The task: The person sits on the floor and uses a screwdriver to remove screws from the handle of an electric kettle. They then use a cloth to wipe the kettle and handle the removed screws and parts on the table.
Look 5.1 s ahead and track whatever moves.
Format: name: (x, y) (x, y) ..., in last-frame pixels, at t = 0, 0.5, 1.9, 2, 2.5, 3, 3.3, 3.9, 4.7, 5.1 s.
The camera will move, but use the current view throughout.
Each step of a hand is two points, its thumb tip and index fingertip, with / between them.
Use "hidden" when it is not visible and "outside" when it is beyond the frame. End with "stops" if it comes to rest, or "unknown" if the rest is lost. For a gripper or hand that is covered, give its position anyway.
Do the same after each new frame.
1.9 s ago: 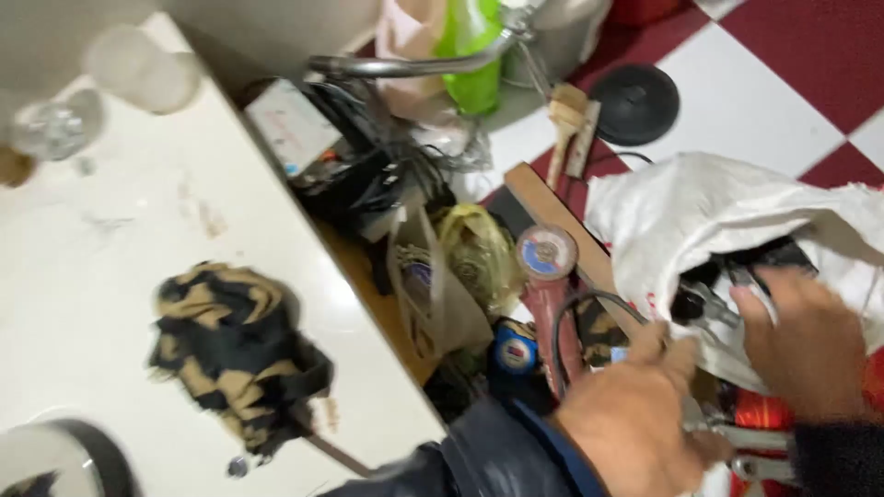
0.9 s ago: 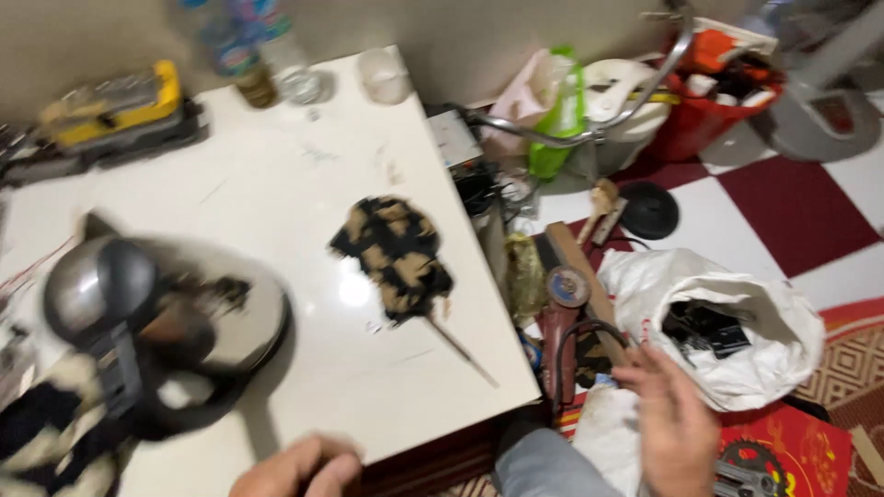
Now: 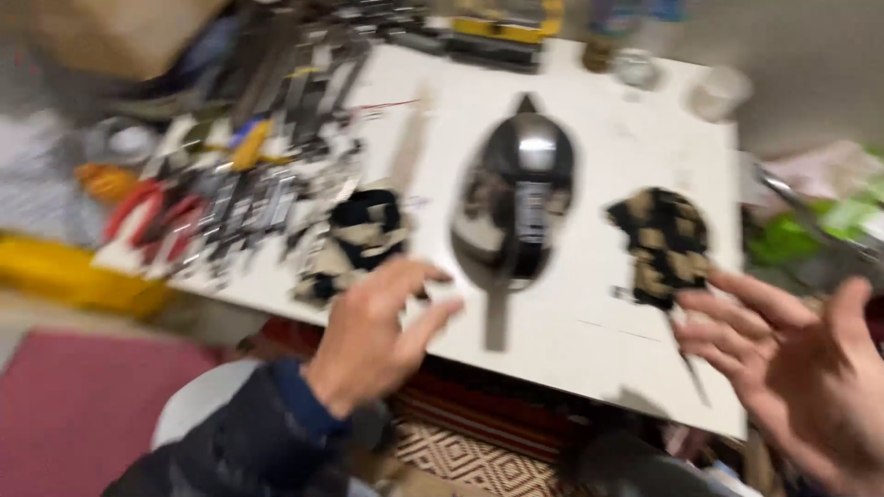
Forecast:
black and cream striped cloth: (356, 242) (374, 225) (390, 267) (402, 260) (384, 293) (401, 296) (416, 283) (379, 260) (387, 251) (387, 251)
left hand: (454, 308)/(447, 284) (361, 252)/(366, 238) (379, 282)/(390, 230) (380, 275)/(394, 226) (383, 254)/(402, 234) (416, 248)/(433, 276) (406, 251)/(419, 285) (326, 201)/(320, 205) (272, 139)/(254, 138) (271, 128)/(247, 132)
right hand: (851, 281)/(709, 280) (568, 334)/(539, 332) (451, 256)/(453, 266) (445, 269)/(436, 256) (371, 315)/(370, 280) (360, 339)/(369, 319) (397, 302)/(410, 284) (373, 320)/(378, 274) (390, 315)/(391, 268) (390, 309)/(394, 269)

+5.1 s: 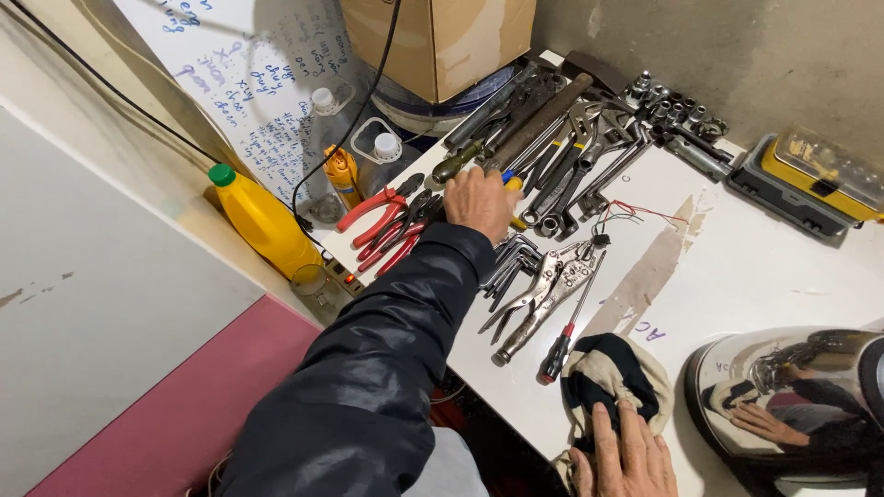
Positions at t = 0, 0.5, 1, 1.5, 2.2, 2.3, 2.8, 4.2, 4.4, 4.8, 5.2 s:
long green-handled screwdriver: (463, 155) (465, 149) (435, 180) (415, 277) outside outside outside outside outside outside hidden
left hand: (517, 192)/(490, 185) (459, 169)/(447, 169) (430, 195)/(404, 198) (406, 336)/(408, 330) outside outside outside outside outside outside outside
right hand: (574, 444)/(600, 405) (574, 440)/(597, 404) (572, 446)/(598, 406) (571, 417)/(594, 369) outside outside outside outside unknown

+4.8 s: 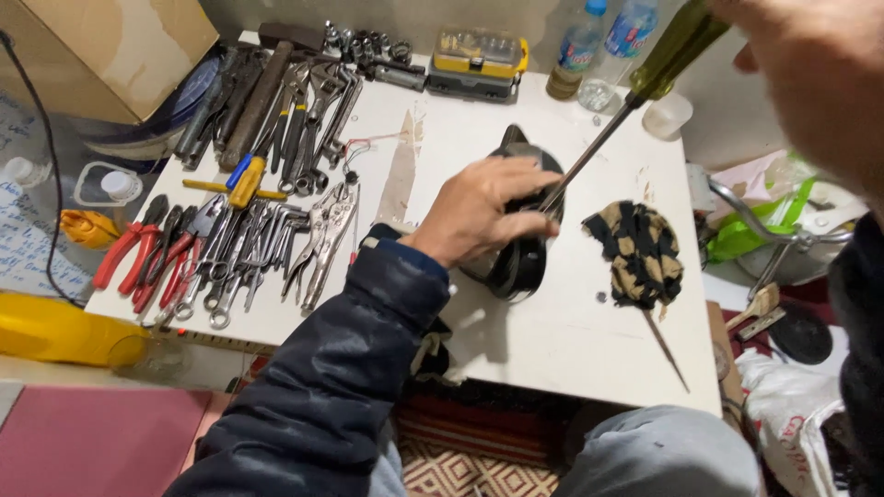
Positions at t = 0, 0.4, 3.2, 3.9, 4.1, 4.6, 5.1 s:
long green-handled screwdriver: (642, 91) (669, 76) hidden hidden hidden (696, 226) (609, 237)
small dark screw: hidden hidden hidden hidden (545, 199) (456, 185) hidden
left hand: (557, 223)/(561, 187) (550, 225)/(551, 210) (543, 206)/(552, 186) (534, 215)/(533, 202) (545, 202)/(533, 198) (459, 174)/(454, 184) (438, 201)/(431, 207)
right hand: outside/(716, 13) outside unknown

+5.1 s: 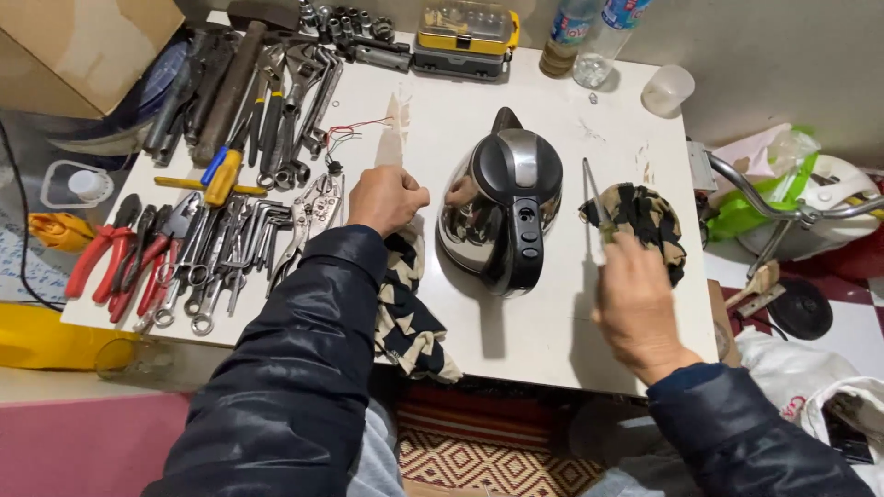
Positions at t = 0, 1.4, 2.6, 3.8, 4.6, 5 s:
black and cream striped cloth: (409, 311) (409, 311) (409, 311) (372, 337) (363, 319) (363, 319)
long green-handled screwdriver: (606, 229) (561, 255) stops
small round screw cap: (600, 292) (600, 292) (607, 291) hidden (391, 226) (391, 226)
left hand: (424, 196)/(417, 202) (479, 220)/(477, 224) (414, 222)/(403, 204) (356, 287)/(353, 283) (322, 233)/(328, 236) (326, 232)/(333, 237)
right hand: (604, 270)/(607, 250) (644, 265)/(643, 258) (598, 299)/(605, 284) (384, 238)/(383, 224) (411, 379)/(415, 357) (467, 370)/(473, 348)

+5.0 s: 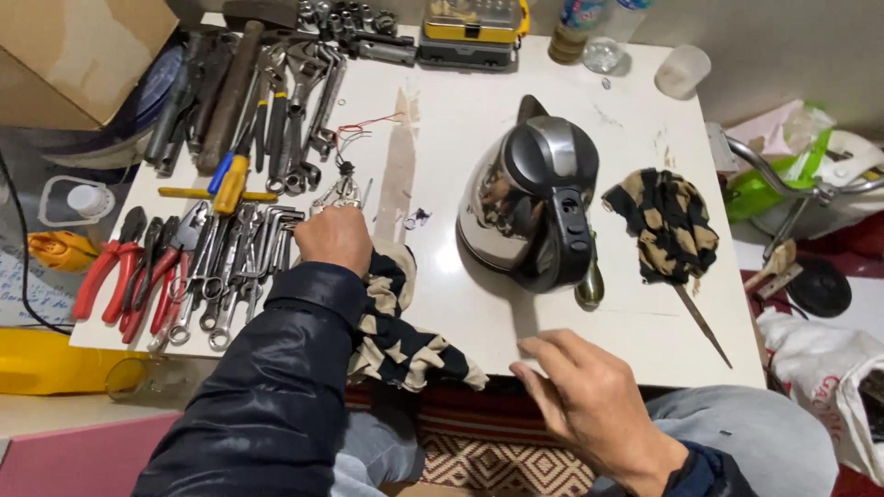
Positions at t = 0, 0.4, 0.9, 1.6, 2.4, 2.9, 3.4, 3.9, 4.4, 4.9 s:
blue-handled screwdriver: (221, 171) (221, 171) (221, 171) (221, 171) (221, 171) (216, 168) (224, 154) (520, 340) (613, 392) (598, 377)
thin red and black screwdriver: (366, 193) (375, 199) (382, 197) (378, 226) stops
left hand: (345, 234)/(351, 239) (361, 228)/(350, 231) (362, 219)/(356, 214) (281, 168)/(288, 175) (204, 180)/(206, 180) (190, 178)/(198, 184) (207, 174)/(215, 171) (480, 380)/(496, 362) (552, 320)/(526, 276) (594, 323)/(584, 267)
right hand: (515, 368)/(520, 345) (555, 339)/(556, 321) (569, 292)/(578, 273) (574, 283)/(571, 255) (657, 243)/(633, 251) unknown

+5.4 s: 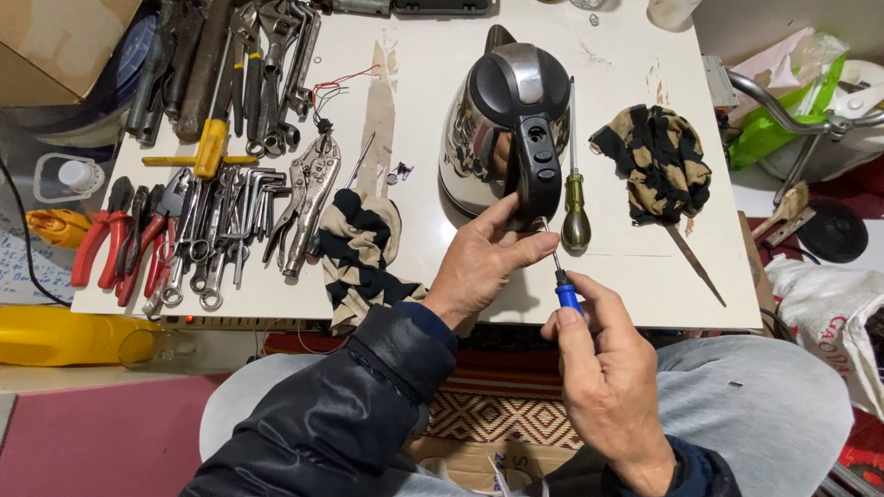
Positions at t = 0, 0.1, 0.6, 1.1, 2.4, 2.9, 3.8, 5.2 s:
blue-handled screwdriver: (568, 295) (572, 292) (589, 277) (576, 280) (595, 256) (576, 235) (565, 271) (590, 296)
left hand: (554, 238)/(535, 189) (554, 238)/(543, 190) (550, 233)/(541, 190) (547, 235)/(545, 197) (550, 233)/(526, 190) (553, 227)/(530, 192) (455, 201)/(459, 201) (311, 165)/(302, 157)
right hand: (567, 313)/(564, 277) (572, 311)/(567, 271) (596, 288)/(579, 263) (578, 291)/(572, 263) (604, 276)/(584, 245) (597, 262)/(572, 247) (562, 283)/(571, 260) (589, 269)/(580, 252)

